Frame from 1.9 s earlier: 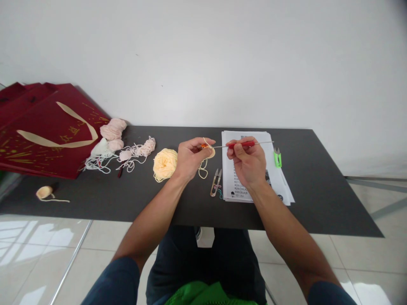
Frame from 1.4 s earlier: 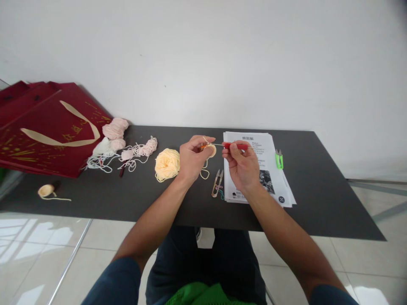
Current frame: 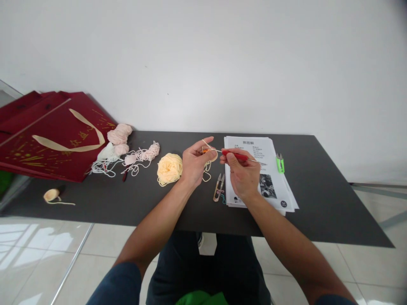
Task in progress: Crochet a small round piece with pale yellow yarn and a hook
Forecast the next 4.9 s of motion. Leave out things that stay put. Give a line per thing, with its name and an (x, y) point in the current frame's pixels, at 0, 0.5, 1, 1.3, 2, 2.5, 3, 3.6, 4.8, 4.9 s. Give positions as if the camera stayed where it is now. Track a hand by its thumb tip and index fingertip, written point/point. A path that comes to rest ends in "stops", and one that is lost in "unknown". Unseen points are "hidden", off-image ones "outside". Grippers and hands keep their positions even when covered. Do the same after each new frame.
red-handled crochet hook: (235, 155) (231, 167) (236, 152) (239, 153) (245, 153) (243, 154) (242, 155) (237, 151) stops
small round pale yellow crochet piece: (213, 155) (212, 153) (212, 155) (214, 157) (212, 157) (206, 162) (205, 163) (209, 157) (219, 158) (221, 159)
small orange stitch marker: (206, 150) (206, 146) (207, 149) (208, 151) (206, 150) hidden hidden (205, 152) (214, 157) (214, 156)
left hand: (218, 151)/(213, 138) (216, 147)/(212, 138) (218, 153)/(214, 138) (219, 155)/(216, 139) (216, 154)/(214, 138) (212, 160)/(217, 146) (210, 162)/(218, 151) (216, 157)/(216, 148) (225, 160)/(222, 143) (223, 160)/(222, 144)
right hand: (226, 153)/(227, 150) (219, 163)/(219, 159) (230, 152)/(234, 150) (232, 153)/(237, 152) (236, 152)/(243, 151) (234, 155)/(240, 154) (235, 156)/(240, 154) (235, 149)/(237, 151) (224, 155)/(231, 153) (225, 155)/(233, 153)

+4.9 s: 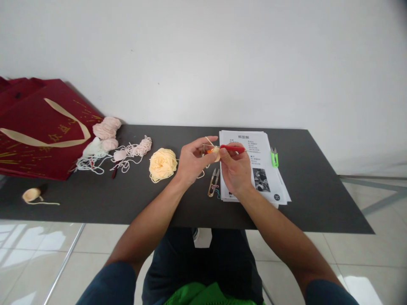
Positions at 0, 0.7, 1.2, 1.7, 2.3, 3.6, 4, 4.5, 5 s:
red-handled crochet hook: (233, 148) (236, 149) (235, 148) (234, 149) (234, 155) (237, 156) (237, 156) (233, 156) (231, 153)
left hand: (218, 155)/(217, 138) (217, 154)/(215, 138) (216, 153)/(215, 139) (216, 152)/(214, 139) (217, 155)/(217, 140) (212, 152)/(214, 140) (212, 152)/(217, 149) (214, 151)/(210, 141) (213, 146)/(208, 139)
right hand: (220, 149)/(228, 147) (220, 151)/(230, 148) (220, 149)/(230, 146) (221, 150)/(228, 146) (217, 152)/(224, 148) (218, 150)/(221, 151) (217, 150)/(221, 152) (214, 150)/(217, 149) (216, 149)/(217, 148)

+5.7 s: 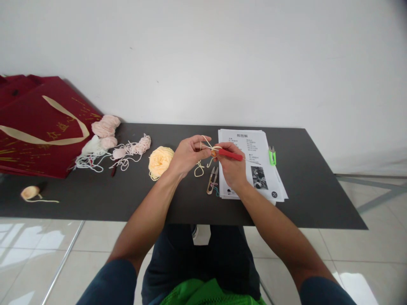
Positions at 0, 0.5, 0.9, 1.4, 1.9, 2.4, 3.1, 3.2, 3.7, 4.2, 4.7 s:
red-handled crochet hook: (230, 154) (227, 155) (228, 152) (227, 152) (228, 152) (229, 151) (237, 148) (238, 148) (238, 150) (238, 150) (231, 161)
small round pale yellow crochet piece: (215, 151) (213, 152) (213, 150) (213, 150) (213, 148) (209, 149) (206, 148) (206, 148) (208, 148) (209, 148) (205, 146)
left hand: (216, 152)/(212, 141) (215, 153)/(210, 142) (213, 156)/(211, 144) (208, 154)/(210, 135) (210, 152)/(208, 135) (210, 147)/(207, 134) (209, 147)/(204, 134) (209, 146)/(204, 134) (210, 145)/(203, 134) (212, 145)/(203, 136) (207, 143)/(199, 138)
right hand: (214, 148)/(216, 148) (213, 150)/(214, 148) (212, 149)/(214, 147) (212, 149)/(215, 146) (212, 148)/(215, 146) (220, 148)/(220, 144) (228, 145)/(232, 148) (228, 146)/(232, 148) (227, 148)/(231, 148) (226, 148)/(231, 149) (216, 158)/(219, 158)

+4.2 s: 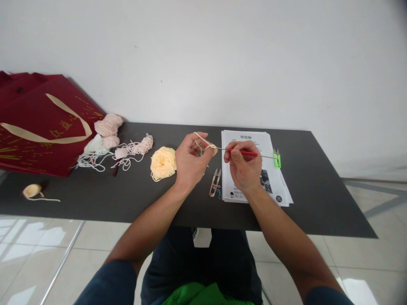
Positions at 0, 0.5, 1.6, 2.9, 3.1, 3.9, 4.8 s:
red-handled crochet hook: (243, 152) (236, 164) (240, 162) (234, 162) (240, 151) (248, 151) (240, 146)
small round pale yellow crochet piece: (212, 149) (209, 148) (210, 148) (212, 148) (214, 150) (211, 157) (213, 153)
left hand: (216, 147)/(207, 137) (210, 144)/(202, 138) (210, 146)/(205, 146) (212, 145)/(207, 131) (215, 147)/(208, 129) (212, 153)/(213, 131) (215, 151)/(212, 145)
right hand: (231, 150)/(236, 151) (220, 160)/(223, 160) (223, 158)/(229, 157) (218, 157)/(219, 152) (228, 150)/(233, 146) (233, 150)/(238, 150) (234, 141)/(234, 144)

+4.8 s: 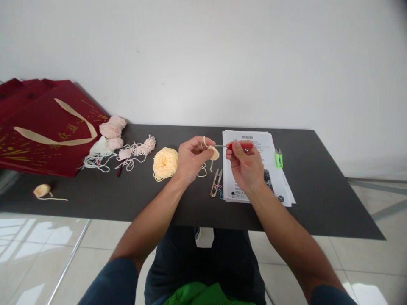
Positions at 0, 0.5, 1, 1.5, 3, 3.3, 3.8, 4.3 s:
red-handled crochet hook: (240, 146) (238, 146) (239, 147) (240, 147) (240, 152) (236, 148) (232, 148) (232, 148)
small round pale yellow crochet piece: (214, 153) (209, 151) (211, 150) (209, 153) (202, 166) (210, 154) (213, 154) (214, 155)
left hand: (215, 151)/(213, 145) (215, 148)/(210, 133) (215, 148)/(208, 131) (216, 151)/(210, 131) (207, 170)/(218, 159) (218, 154)/(214, 146) (217, 151)/(215, 140) (218, 152)/(215, 136)
right hand: (234, 141)/(235, 144) (232, 141)/(232, 145) (233, 141)/(233, 145) (233, 144)/(237, 148) (233, 154)/(235, 154) (231, 144)/(233, 147) (226, 143)/(227, 146) (226, 143)/(226, 146)

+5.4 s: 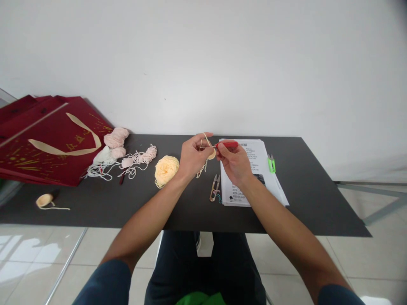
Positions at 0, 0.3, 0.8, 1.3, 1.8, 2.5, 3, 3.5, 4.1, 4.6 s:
red-handled crochet hook: (226, 145) (222, 148) (223, 153) (223, 154) (224, 155) (221, 162) (227, 150) (229, 150) (231, 153) (228, 150)
small round pale yellow crochet piece: (211, 153) (206, 154) (207, 159) (208, 159) (206, 157) (202, 155) (206, 158) (203, 157) (198, 162) (200, 159)
left hand: (214, 149)/(213, 135) (210, 152)/(206, 138) (210, 156)/(204, 139) (211, 155)/(202, 136) (209, 153)/(200, 136) (205, 149)/(201, 138) (210, 155)/(205, 139) (207, 155)/(205, 139) (201, 160)/(209, 148) (205, 157)/(206, 146)
right hand: (218, 144)/(220, 144) (215, 146)/(216, 146) (215, 151)/(216, 152) (218, 152)/(217, 152) (217, 153)/(216, 152) (211, 161)/(211, 155) (223, 148)/(222, 150) (226, 148)/(228, 149) (224, 153)/(227, 153) (226, 148)/(225, 150)

